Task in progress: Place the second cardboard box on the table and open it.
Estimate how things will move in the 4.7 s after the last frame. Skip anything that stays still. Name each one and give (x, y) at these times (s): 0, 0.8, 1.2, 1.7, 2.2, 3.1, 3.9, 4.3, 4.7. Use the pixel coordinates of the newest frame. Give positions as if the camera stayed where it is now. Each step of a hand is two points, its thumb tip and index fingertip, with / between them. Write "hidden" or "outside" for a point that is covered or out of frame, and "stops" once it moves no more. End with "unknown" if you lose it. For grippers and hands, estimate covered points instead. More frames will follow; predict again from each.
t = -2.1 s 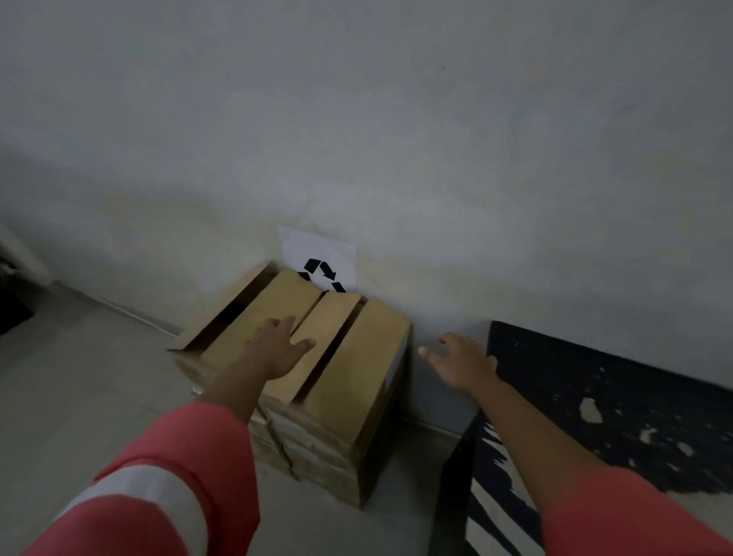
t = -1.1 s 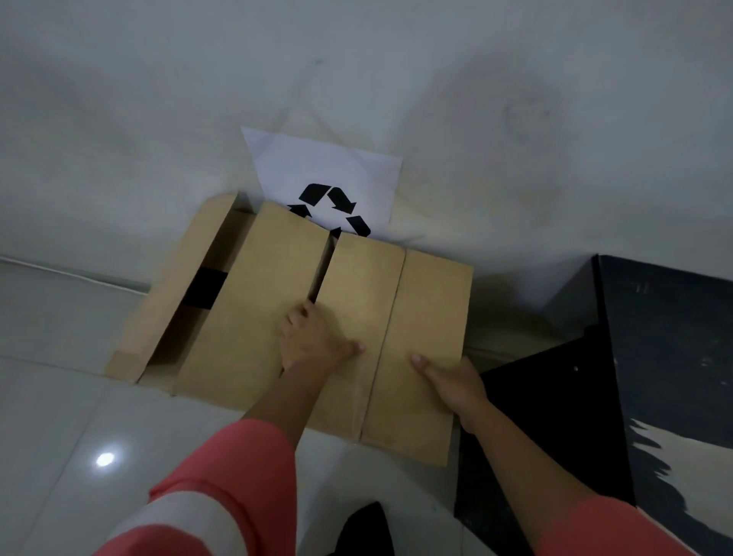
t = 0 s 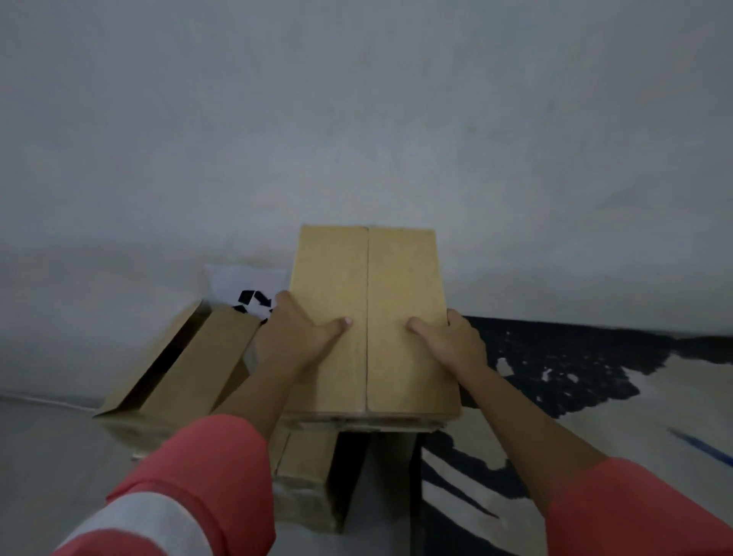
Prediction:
brown PICO cardboard box: (366, 327) (645, 424) (647, 390) (696, 370) (699, 378) (638, 379) (628, 383) (636, 378) (636, 389)
blue utility knife: (701, 447) (701, 447) (701, 447) (701, 447) (701, 447) (701, 447) (701, 447) (705, 448) (732, 412)
left hand: (349, 315)/(293, 297) (641, 398)/(559, 360) (654, 379)/(549, 336) (664, 358)/(580, 352) (649, 330)/(639, 360) (527, 395)/(551, 418) (665, 373)/(608, 335) (665, 373)/(604, 335) (665, 380)/(610, 342)
right hand: (408, 316)/(426, 316) (686, 409)/(701, 421) outside/(715, 371) outside outside (639, 377)/(636, 343) (701, 362)/(682, 354) (720, 456)/(705, 439) (705, 396)/(713, 402)

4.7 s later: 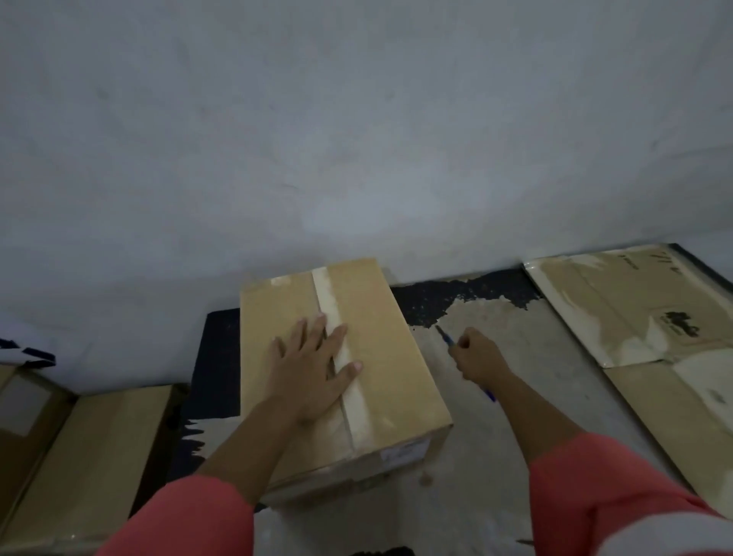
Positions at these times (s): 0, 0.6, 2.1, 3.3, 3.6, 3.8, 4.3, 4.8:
brown PICO cardboard box: (338, 376) (329, 380) (331, 374) (332, 397) (331, 399) (331, 401) (333, 398) (336, 398)
blue utility knife: (465, 360) (333, 297) (348, 422) (355, 520) (356, 516) (359, 514) (398, 495) (410, 403)
left hand: (361, 360)/(344, 320) (290, 335)/(294, 295) (306, 336)/(295, 299) (308, 470)/(328, 382) (311, 476)/(327, 385) (310, 478)/(331, 383) (307, 482)/(328, 383) (340, 425)/(312, 364)
right hand: (450, 347)/(457, 352) (335, 281)/(352, 300) (339, 381)/(346, 385) (339, 505)/(363, 505) (337, 497)/(356, 492) (340, 493)/(360, 485) (387, 495)/(405, 497) (400, 390)/(421, 399)

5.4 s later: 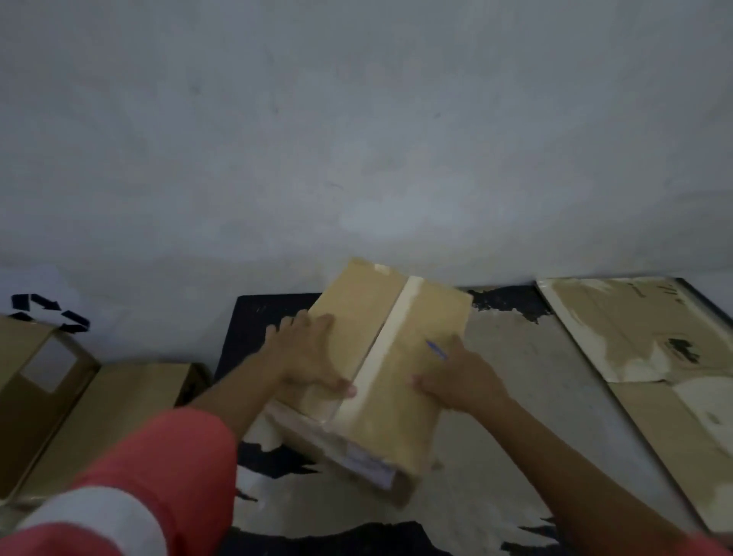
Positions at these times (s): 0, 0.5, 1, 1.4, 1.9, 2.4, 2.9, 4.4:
brown PICO cardboard box: (372, 373) (371, 362) (361, 362) (349, 347) (357, 354) (356, 360) (356, 360) (354, 354)
blue utility knife: (440, 352) (434, 306) (439, 327) (400, 360) (435, 380) (425, 421) (419, 421) (478, 367)
left hand: (357, 391)/(334, 316) (314, 344)/(342, 294) (307, 306)/(280, 292) (336, 306)/(300, 289) (389, 411)/(374, 338) (372, 412)/(370, 350) (371, 406)/(371, 343) (367, 354)/(337, 321)
right hand: (406, 378)/(445, 334) (408, 333)/(423, 296) (401, 353)/(443, 343) (378, 390)/(385, 373) (436, 372)/(424, 353) (418, 408)/(414, 360) (409, 409)/(410, 360) (473, 366)/(488, 383)

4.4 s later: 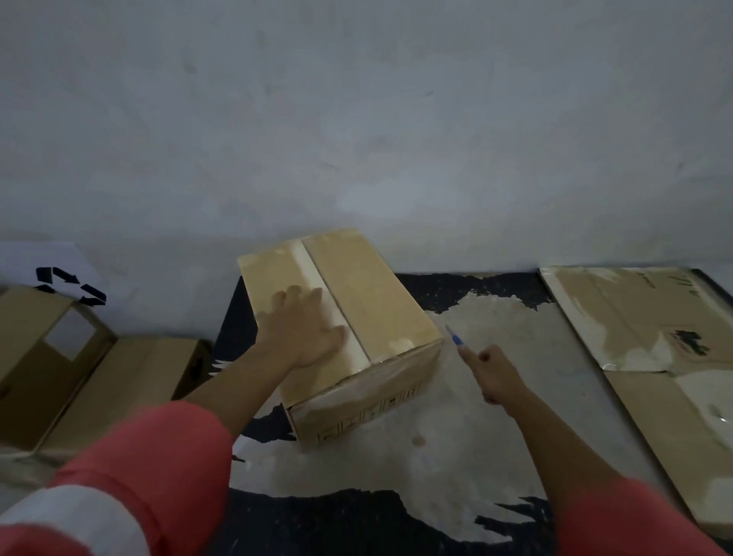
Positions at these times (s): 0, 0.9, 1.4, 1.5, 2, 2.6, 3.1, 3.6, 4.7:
brown PICO cardboard box: (338, 327) (328, 322) (329, 327) (339, 325) (332, 323) (336, 327) (333, 345) (333, 342) (299, 319)
blue utility knife: (460, 344) (458, 377) (457, 394) stops
left hand: (349, 327)/(324, 295) (333, 327)/(303, 289) (341, 324)/(299, 284) (346, 331)/(303, 284) (212, 279)/(211, 230) (249, 297)/(254, 283) (265, 329)/(276, 270) (286, 302)/(269, 252) (291, 228)/(237, 199)
right hand: (460, 345)/(475, 363) (321, 312)/(371, 279) (361, 258)/(372, 271) (394, 248)/(388, 265) (461, 288)/(456, 277) (408, 313)/(417, 297) (381, 376)/(428, 309) (427, 315)/(428, 273) (302, 287)/(341, 228)

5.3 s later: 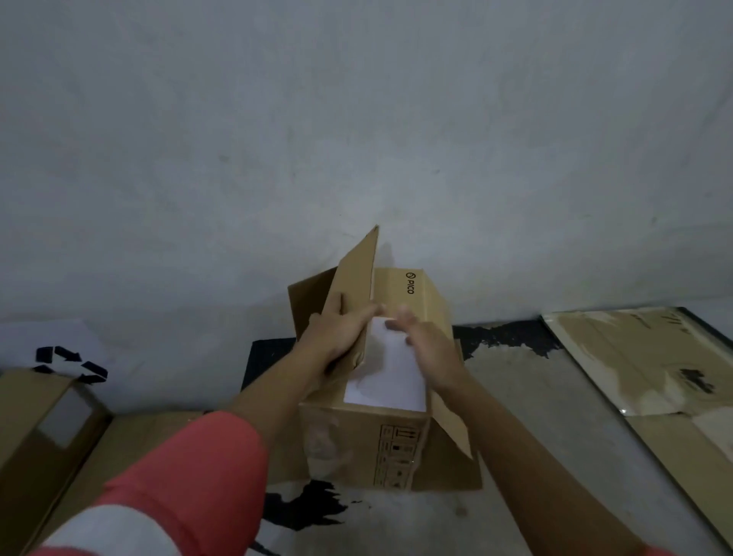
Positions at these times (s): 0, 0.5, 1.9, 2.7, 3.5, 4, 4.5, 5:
brown PICO cardboard box: (372, 384) (395, 379) (392, 388) (375, 424) (349, 453) (346, 446) (349, 457) (345, 460)
left hand: (386, 299)/(344, 290) (380, 301)/(344, 291) (379, 287)/(343, 288) (397, 309)/(325, 306) (264, 420)/(243, 396) (329, 432)/(272, 402) (303, 435)/(235, 417) (300, 426)/(248, 411)
right hand: (399, 305)/(385, 320) (482, 343)/(485, 341) (434, 332)/(460, 322) (375, 292)/(384, 298) (415, 403)/(430, 382) (394, 413)/(413, 383) (397, 446)/(457, 408) (407, 444)/(455, 409)

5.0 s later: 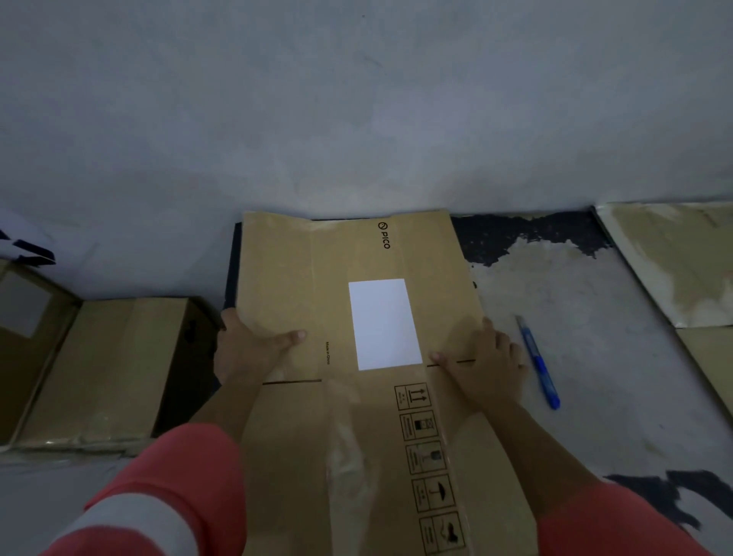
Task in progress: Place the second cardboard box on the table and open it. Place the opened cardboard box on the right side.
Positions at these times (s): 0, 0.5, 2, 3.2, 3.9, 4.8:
brown PICO cardboard box: (366, 378) (380, 385) outside outside outside hidden
left hand: (305, 332)/(239, 311) (298, 319)/(230, 302) outside/(677, 253) (682, 290)/(620, 274) (665, 342)/(595, 302) (74, 426)/outside
right hand: (431, 353)/(490, 316) (452, 354)/(505, 323) outside outside (703, 311)/(694, 267) (252, 299)/(271, 245)

